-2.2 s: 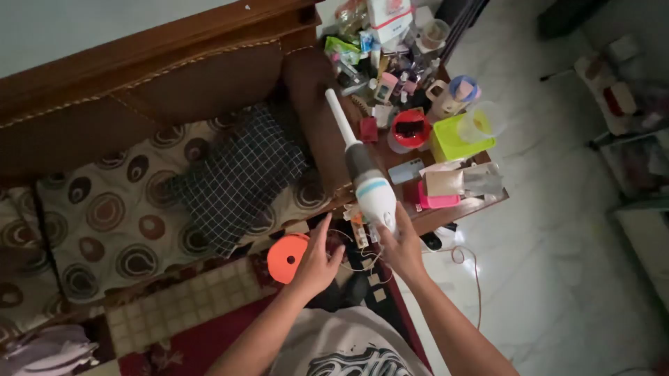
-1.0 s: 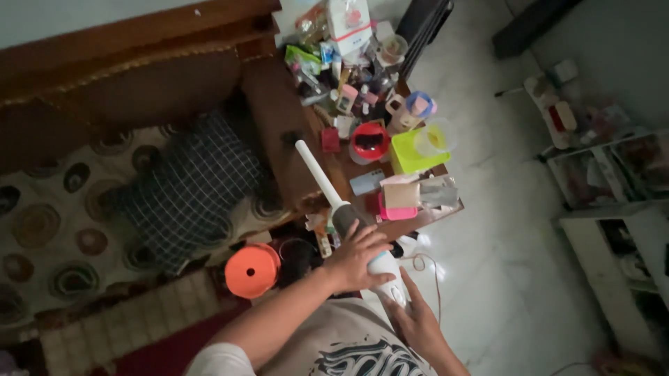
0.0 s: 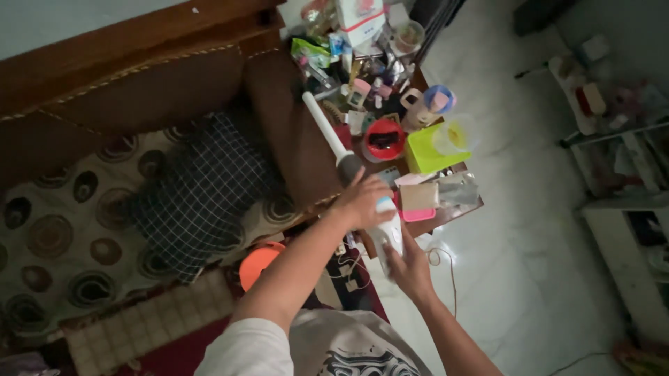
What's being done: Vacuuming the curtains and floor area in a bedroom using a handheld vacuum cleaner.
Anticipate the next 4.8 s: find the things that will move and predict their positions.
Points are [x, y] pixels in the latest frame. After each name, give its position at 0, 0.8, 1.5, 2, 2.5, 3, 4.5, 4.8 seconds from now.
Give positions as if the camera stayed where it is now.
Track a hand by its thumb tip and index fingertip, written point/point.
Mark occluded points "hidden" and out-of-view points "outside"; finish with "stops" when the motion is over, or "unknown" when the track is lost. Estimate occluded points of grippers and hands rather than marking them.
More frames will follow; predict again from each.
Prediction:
white handheld vacuum cleaner: [369, 194] [291, 172] [283, 217] [292, 286] [313, 334] outside [262, 310] [269, 269]
left hand: [393, 214]/[391, 194] [305, 182]/[306, 168] [298, 228]/[298, 211] [309, 304]/[310, 282] [330, 355]/[330, 331] outside [277, 317]/[280, 291] [283, 275]/[285, 253]
right hand: [387, 246]/[397, 218] [298, 226]/[319, 193] [303, 276]/[315, 239] [316, 358]/[327, 311] outside/[353, 358] outside outside/[299, 351] [284, 355]/[303, 307]

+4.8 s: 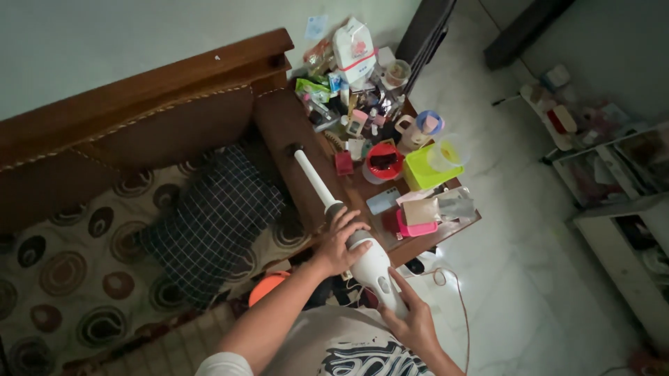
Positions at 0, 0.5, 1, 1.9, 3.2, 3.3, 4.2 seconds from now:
white handheld vacuum cleaner: [356, 241] [350, 185] [348, 169] [415, 273] [482, 228] [482, 218] [473, 174]
left hand: [369, 245]/[365, 229] [361, 188]/[358, 178] [355, 173]/[354, 164] [424, 278]/[423, 263] [488, 233]/[486, 222] [487, 223]/[485, 212] [473, 176]/[471, 168]
right hand: [383, 309]/[391, 268] [369, 232]/[379, 204] [366, 213]/[377, 185] [434, 344]/[449, 308] [511, 280]/[513, 253] [512, 268]/[515, 241] [506, 205]/[503, 182]

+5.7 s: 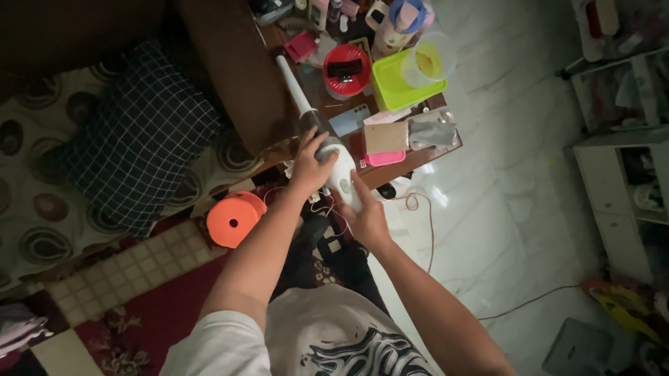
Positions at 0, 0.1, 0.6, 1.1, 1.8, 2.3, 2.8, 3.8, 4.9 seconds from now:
white handheld vacuum cleaner: [326, 148] [326, 145] [320, 139] [327, 196] [329, 281] [365, 329] [396, 372] outside [538, 289]
left hand: [335, 152]/[327, 134] [333, 150]/[325, 131] [328, 145]/[321, 125] [337, 204]/[329, 181] [342, 291]/[334, 261] [377, 338]/[367, 303] outside/[397, 346] outside/[445, 354] [554, 308]/[537, 273]
right hand: [341, 203]/[354, 172] [336, 202]/[352, 169] [330, 196]/[346, 163] [337, 257]/[354, 223] [340, 353]/[360, 313] outside/[398, 362] outside outside [564, 361]/[577, 324]

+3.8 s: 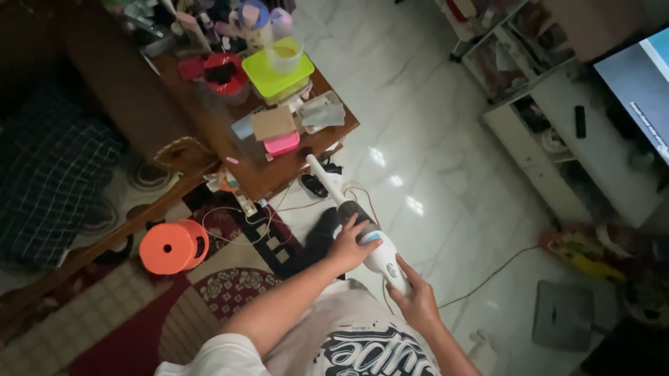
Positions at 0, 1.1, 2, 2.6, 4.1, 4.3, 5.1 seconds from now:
white handheld vacuum cleaner: [366, 235] [426, 157] [430, 87] [431, 65] [432, 17] [425, 7] outside
left hand: [380, 244]/[368, 222] [437, 164]/[425, 148] [439, 88]/[420, 82] [439, 66]/[419, 64] [446, 11]/[423, 16] [438, 1]/[415, 6] outside
right hand: [389, 288]/[399, 255] [454, 199]/[458, 171] [464, 110]/[459, 85] [469, 81]/[460, 56] [477, 23]/[461, 6] [467, 16]/outside outside

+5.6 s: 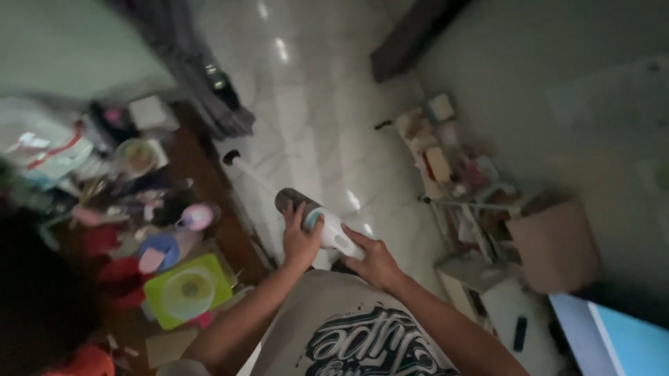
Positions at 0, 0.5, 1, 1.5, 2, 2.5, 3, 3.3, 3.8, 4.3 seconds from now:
white handheld vacuum cleaner: [309, 216] [416, 244] outside outside outside outside outside outside outside outside
left hand: [321, 219]/[304, 202] [422, 256]/[415, 230] outside/[614, 365] [606, 369]/[618, 365] [629, 352]/[636, 355] [635, 374]/outside outside outside outside outside
right hand: [346, 260]/[344, 225] [433, 315]/[447, 283] outside outside outside outside outside outside outside outside

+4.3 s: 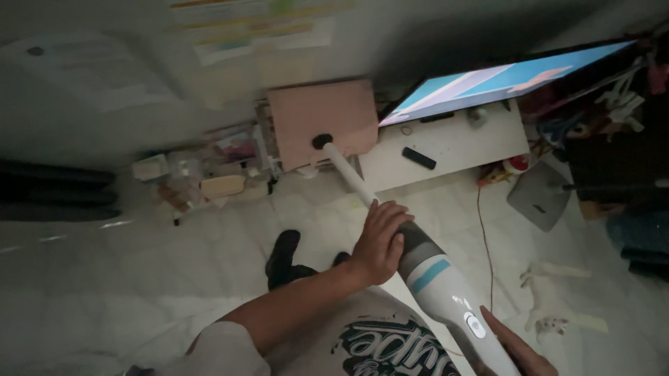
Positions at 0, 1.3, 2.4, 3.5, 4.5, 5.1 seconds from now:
white handheld vacuum cleaner: [421, 263] [320, 250] [283, 233] [269, 237] [284, 226] [293, 245]
left hand: [402, 237]/[409, 219] [299, 239]/[298, 220] [281, 223]/[264, 208] [265, 231]/[242, 214] [285, 219]/[270, 198] [293, 238]/[277, 215]
right hand: [478, 345]/[486, 307] [385, 308]/[375, 268] [332, 272]/[321, 239] [327, 283]/[314, 246] [323, 288]/[324, 249] [336, 311]/[335, 270]

